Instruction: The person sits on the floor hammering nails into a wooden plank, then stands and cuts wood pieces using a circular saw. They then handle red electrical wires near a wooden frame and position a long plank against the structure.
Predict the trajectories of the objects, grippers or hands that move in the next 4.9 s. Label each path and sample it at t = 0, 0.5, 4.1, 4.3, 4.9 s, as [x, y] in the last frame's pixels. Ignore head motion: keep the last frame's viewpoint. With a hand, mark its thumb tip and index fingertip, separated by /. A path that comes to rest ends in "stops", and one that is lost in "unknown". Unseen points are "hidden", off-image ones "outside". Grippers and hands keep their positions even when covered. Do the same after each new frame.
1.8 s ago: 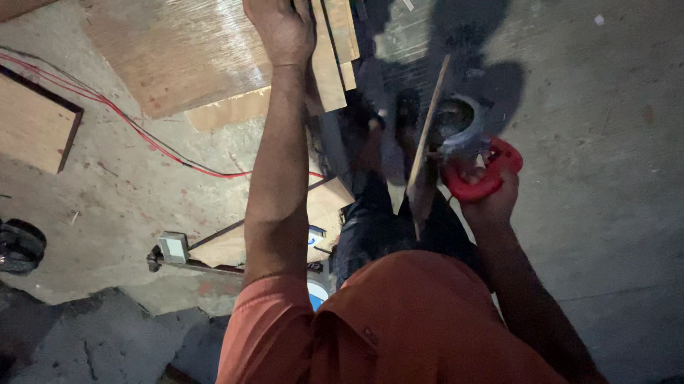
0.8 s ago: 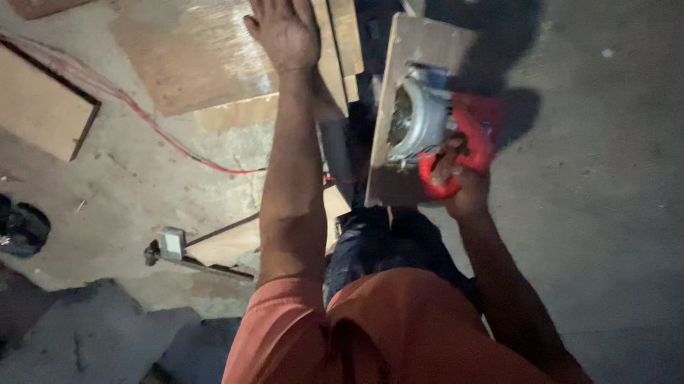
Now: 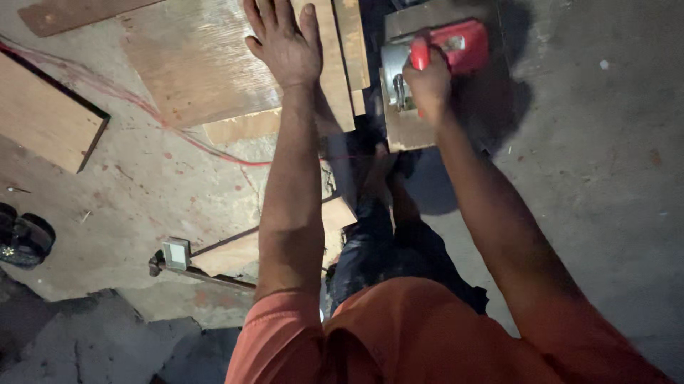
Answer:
red circular saw with plywood base: [436, 62] [409, 28] [400, 132] stops
long plywood plank: [333, 66] [330, 57] hidden [310, 75] [312, 75]
right hand: [405, 56]/[413, 49] [357, 9]/[378, 7] [371, 189]/[379, 171] [371, 189]/[381, 173] [372, 183]/[381, 169]

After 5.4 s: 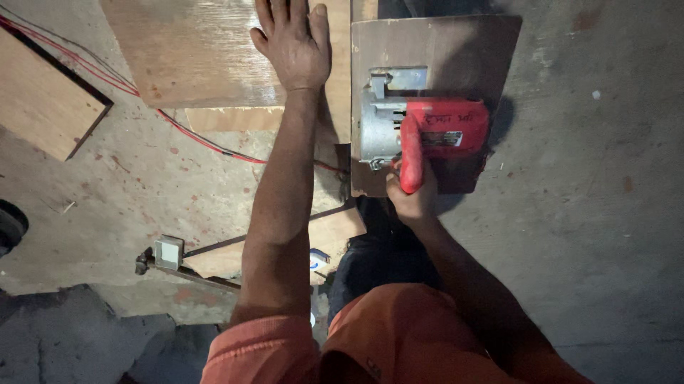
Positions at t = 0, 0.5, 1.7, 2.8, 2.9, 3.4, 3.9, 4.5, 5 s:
red circular saw with plywood base: [425, 122] [426, 115] [435, 74] [445, 31] [444, 29] [448, 14] [451, 7] [451, 2] outside
long plywood plank: [339, 69] [337, 66] [338, 55] [337, 53] [336, 55] [340, 65] stops
left hand: [320, 6]/outside [321, 8]/outside [325, 7]/outside [327, 11]/outside [327, 13]/outside [328, 17]/outside stops
right hand: [390, 176]/[400, 165] [392, 169]/[402, 158] [401, 130]/[412, 119] [413, 92]/[420, 77] [414, 89]/[422, 74] [418, 58]/[427, 44] [422, 37]/[428, 21] [426, 23]/[433, 5] [433, 11]/[439, 3]

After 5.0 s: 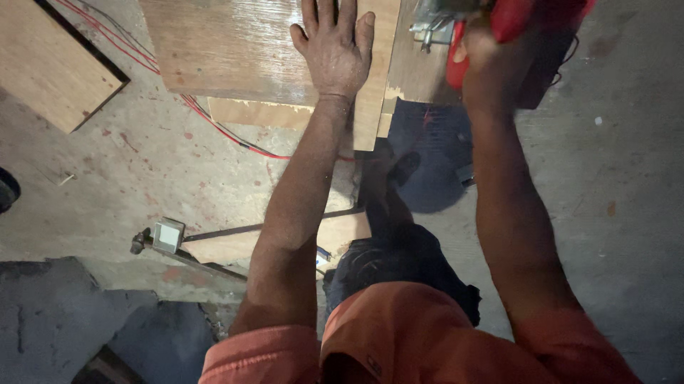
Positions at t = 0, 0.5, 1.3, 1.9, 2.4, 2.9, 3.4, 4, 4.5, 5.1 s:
red circular saw with plywood base: [502, 16] [477, 22] [514, 196] [509, 184] [444, 154] [248, 160] [125, 160] [200, 161] [181, 169] [180, 169]
long plywood plank: [376, 73] [379, 68] outside [234, 103] [192, 206] [186, 215] [171, 232] stops
wide plywood sheet with edge strip: [237, 48] [237, 48] [237, 48] [237, 48] [237, 48] [237, 48] [237, 48] [237, 48] [237, 48] [255, 31]
left hand: [368, 17]/outside [371, 9]/outside [400, 36]/outside [287, 220]/[248, 204] [271, 247]/[236, 249] [267, 264]/[233, 264] [339, 271]/[322, 263] [367, 251]/[349, 241] [359, 228]/[347, 215] [291, 80]/[293, 88]
right hand: [477, 26]/[485, 19] outside [570, 190]/[573, 189] [569, 181]/[567, 187] [511, 136]/[509, 156] [249, 148]/[260, 157] [120, 155]/[118, 161] [194, 171]/[180, 160] [199, 167]/[191, 174] [351, 5]/outside

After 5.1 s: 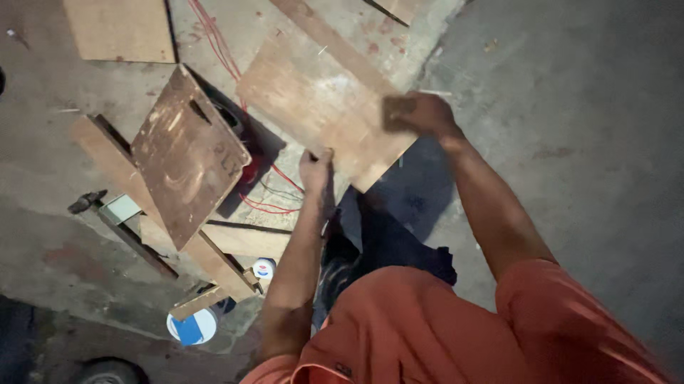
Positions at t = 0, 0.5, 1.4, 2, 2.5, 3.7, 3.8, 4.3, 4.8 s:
wide plywood sheet with edge strip: [331, 101] [385, 129] [361, 136] [346, 161] [332, 206] stops
white and blue tape measure: [264, 269] [264, 269] [264, 269] [264, 269] hidden [318, 267] [362, 279] [433, 289] [450, 334]
left hand: [329, 134]/[324, 139] [339, 121]/[330, 122] [321, 134]/[306, 119] [319, 148]/[303, 123] [323, 222]/[317, 213] [335, 258]/[311, 246] [372, 275]/[352, 257] [284, 275]/[279, 270] [296, 287]/[290, 283]
right hand: [383, 115]/[397, 89] [374, 190]/[388, 175] [368, 156]/[384, 145] [366, 160]/[391, 145] [376, 253]/[383, 241] [379, 262]/[374, 245] [374, 260]/[362, 251] [421, 292]/[423, 277] [437, 338]/[439, 326]

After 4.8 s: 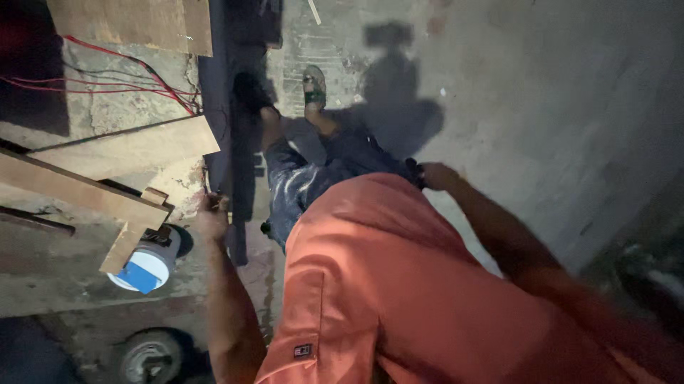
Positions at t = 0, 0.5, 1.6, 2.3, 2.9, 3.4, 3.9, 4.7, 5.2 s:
red circular saw with plywood base: [27, 59] [27, 59] [27, 59] [27, 59] outside hidden hidden hidden hidden
long plywood plank: [75, 192] [75, 192] outside outside stops
white and blue tape measure: [421, 174] [424, 113] [360, 90] [347, 119] [354, 132] [366, 139] [351, 126] [427, 144] [412, 138]
pale plywood plank: [128, 149] [128, 149] [128, 149] [128, 149] [128, 149] [128, 149] [128, 149] [62, 172] [71, 181]
short narrow wood strip: [127, 242] [127, 242] [23, 315] outside stops
left hand: [228, 189]/[223, 188] [128, 193]/[107, 201] [20, 242]/outside outside outside unknown
right hand: [409, 184]/[409, 172] [408, 128]/[412, 113] [350, 108]/[350, 92] [335, 134]/[335, 115] [337, 144]/[342, 125] [351, 150]/[357, 134] [341, 138]/[342, 121] [415, 155]/[415, 138] [403, 150]/[403, 133]

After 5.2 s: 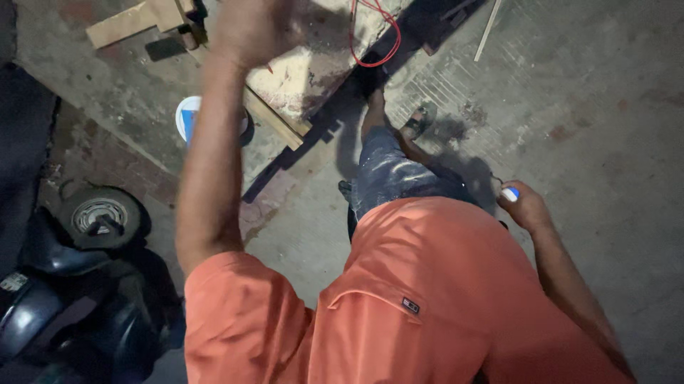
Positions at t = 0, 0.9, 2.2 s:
white and blue tape measure: [511, 194] [497, 177] [432, 59]
pale plywood plank: [268, 10] [260, 30] [265, 32]
right hand: [496, 199]/[505, 186] [481, 180]/[490, 167] [450, 43]/[431, 40]

